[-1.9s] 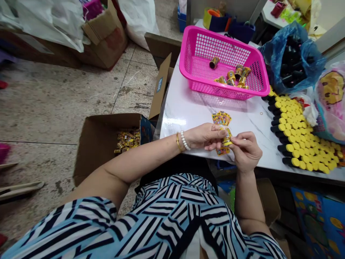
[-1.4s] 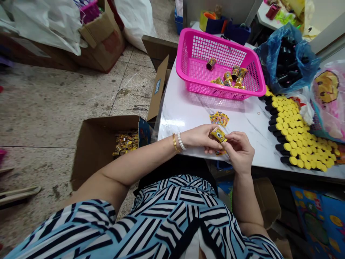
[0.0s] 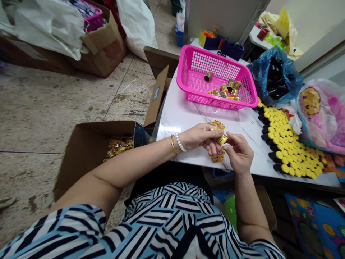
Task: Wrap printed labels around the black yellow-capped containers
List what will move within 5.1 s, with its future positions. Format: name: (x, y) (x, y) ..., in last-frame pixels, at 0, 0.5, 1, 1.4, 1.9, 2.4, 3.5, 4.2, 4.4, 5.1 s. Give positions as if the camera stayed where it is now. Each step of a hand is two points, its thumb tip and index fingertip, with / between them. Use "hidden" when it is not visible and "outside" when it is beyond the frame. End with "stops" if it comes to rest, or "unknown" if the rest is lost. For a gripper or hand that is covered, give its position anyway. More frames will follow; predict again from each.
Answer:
black yellow-capped container with printed label: (222, 139) (224, 133) (221, 130) (222, 128) (221, 129) (217, 112) hidden hidden hidden hidden
black yellow-capped container: hidden hidden hidden hidden hidden hidden hidden (271, 154) (261, 150) (241, 138)
left hand: (229, 133)/(224, 142) (230, 121)/(224, 135) (226, 118)/(222, 131) (228, 122)/(221, 131) (226, 118)/(221, 128) (218, 102)/(212, 117) (221, 116)/(215, 117) (213, 128)/(212, 125) (213, 128)/(211, 128) (222, 125)/(219, 125)
right hand: (224, 144)/(227, 134) (227, 135)/(229, 132) (225, 134)/(226, 132) (226, 132)/(228, 132) (220, 132)/(225, 122) (215, 113)/(214, 104) (243, 100)/(240, 101) (274, 155)/(277, 155) (266, 152)/(269, 152) (235, 136)/(235, 134)

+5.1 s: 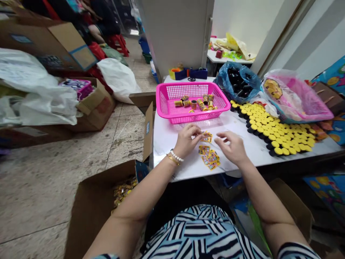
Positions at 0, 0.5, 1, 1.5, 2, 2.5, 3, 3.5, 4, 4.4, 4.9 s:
black yellow-capped container: (226, 140) (236, 143) (236, 143) (236, 143) (236, 143) (236, 143) (238, 142) (208, 133) (206, 133) (206, 134) (204, 127)
yellow printed label sleeve: (202, 135) (192, 121) (200, 122) (197, 126) (196, 124) (195, 125) (200, 133) (200, 134) (199, 133) (200, 133) (197, 126)
left hand: (204, 135)/(201, 136) (192, 125)/(190, 131) (187, 121)/(187, 125) (194, 126)/(192, 124) (193, 124)/(191, 126) (194, 126)/(191, 126) (200, 130)/(199, 132) (199, 130)/(198, 132) (198, 129)/(197, 132) (199, 129)/(199, 133) (198, 130)/(195, 120)
right hand: (216, 140)/(217, 138) (191, 124)/(192, 127) (201, 120)/(202, 124) (195, 128)/(196, 130) (197, 125)/(199, 127) (194, 127)/(196, 130) (238, 144)/(238, 138) (210, 137)/(214, 131) (206, 135)/(212, 131) (206, 138)/(212, 131) (205, 133)/(209, 123)

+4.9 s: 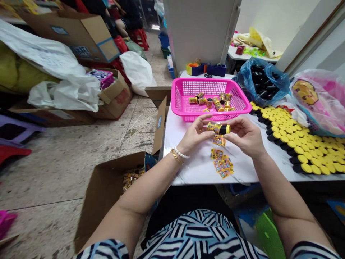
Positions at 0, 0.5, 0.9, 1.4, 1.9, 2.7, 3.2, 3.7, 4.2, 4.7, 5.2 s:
black yellow-capped container: (223, 129) (213, 131) (211, 129) (209, 128) (210, 128) (209, 128) (211, 128) (209, 131) (209, 129) (210, 133) (211, 131)
yellow printed label sleeve: (213, 127) (209, 131) (209, 128) (207, 128) (208, 127) (207, 128) (209, 127) (207, 130) (209, 129) (210, 131) (212, 130)
left hand: (215, 132)/(211, 119) (215, 131)/(215, 128) (215, 131)/(214, 125) (215, 131)/(213, 125) (213, 130)/(210, 127) (211, 128)/(208, 124) (211, 128)/(210, 125) (214, 129)/(210, 131) (208, 122)/(210, 130) (212, 124)/(211, 134) (212, 123)/(213, 135)
right hand: (223, 137)/(228, 126) (219, 135)/(217, 130) (215, 135)/(216, 127) (213, 133)/(214, 126) (214, 132)/(215, 128) (212, 133)/(213, 127) (213, 133)/(214, 126) (211, 137)/(212, 130) (214, 135)/(213, 124) (214, 136)/(214, 128) (214, 134)/(216, 131)

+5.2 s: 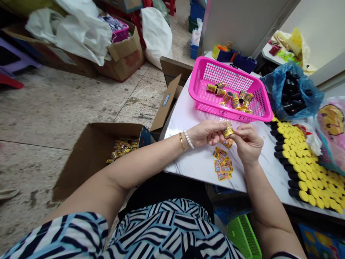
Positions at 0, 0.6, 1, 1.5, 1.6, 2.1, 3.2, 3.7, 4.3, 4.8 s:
black yellow-capped container: hidden hidden hidden (303, 196) (293, 190) (266, 167) stops
yellow printed label sleeve: hidden hidden hidden hidden hidden hidden (229, 137) (236, 138) (233, 141) (235, 130)
left hand: (232, 122)/(227, 135) (231, 118)/(225, 134) (232, 130)/(228, 133) (224, 158)/(225, 154) (224, 156)/(224, 153) (222, 151)/(221, 151) (235, 133)/(225, 138) (240, 140)/(228, 138) (233, 146)/(229, 144) (234, 131)/(228, 135)
right hand: (229, 134)/(232, 131) (223, 124)/(228, 121) (283, 129)/(287, 123) (295, 190)/(304, 191) (288, 185)/(295, 184) (261, 172)/(271, 165) (232, 139)/(227, 141) (244, 138)/(235, 143) (234, 144)/(233, 138) (237, 130)/(231, 135)

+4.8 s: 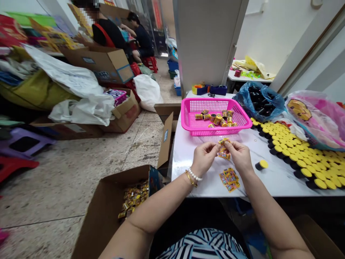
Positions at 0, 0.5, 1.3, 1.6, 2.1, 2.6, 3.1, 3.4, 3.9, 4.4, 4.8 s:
black yellow-capped container: (261, 165) (261, 165) (261, 165) (261, 165) (238, 152) (230, 150) (229, 151) (227, 151) (234, 153) (228, 155) (226, 153)
yellow printed label sleeve: (223, 143) (222, 146) (221, 151) (219, 144) (222, 150) (220, 148) (219, 147) (221, 148) (226, 150) (223, 154) (222, 152)
left hand: (221, 144)/(220, 148) (219, 143)/(217, 147) (222, 148)/(219, 150) (219, 144)/(219, 146) (221, 147)/(220, 148) (220, 145)/(219, 146) (218, 144)/(218, 145) (219, 144)/(217, 146) (220, 144)/(219, 139) (228, 158)/(227, 151) (226, 152)/(226, 149)
right hand: (225, 142)/(223, 147) (224, 145)/(222, 148) (217, 153)/(218, 157) (253, 159)/(259, 149) (243, 154)/(240, 146) (235, 153)/(235, 145) (233, 156)/(233, 147) (230, 157)/(231, 148) (236, 157)/(238, 150) (232, 162)/(232, 152) (231, 161)/(229, 152)

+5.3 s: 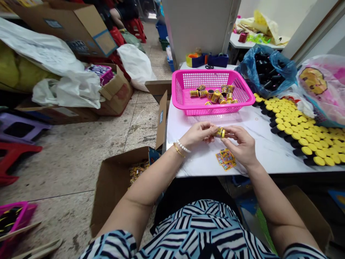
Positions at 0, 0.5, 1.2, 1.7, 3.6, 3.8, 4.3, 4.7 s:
left hand: (221, 129)/(219, 131) (222, 130)/(218, 135) (224, 132)/(224, 136) (224, 128)/(223, 138) (225, 110)/(220, 112) (219, 84)/(217, 84) (220, 86)/(215, 85) (286, 105)/(279, 105)
right hand: (224, 140)/(224, 129) (223, 139)/(222, 130) (224, 140)/(225, 133) (224, 140)/(225, 133) outside outside outside (336, 158)/(338, 160)

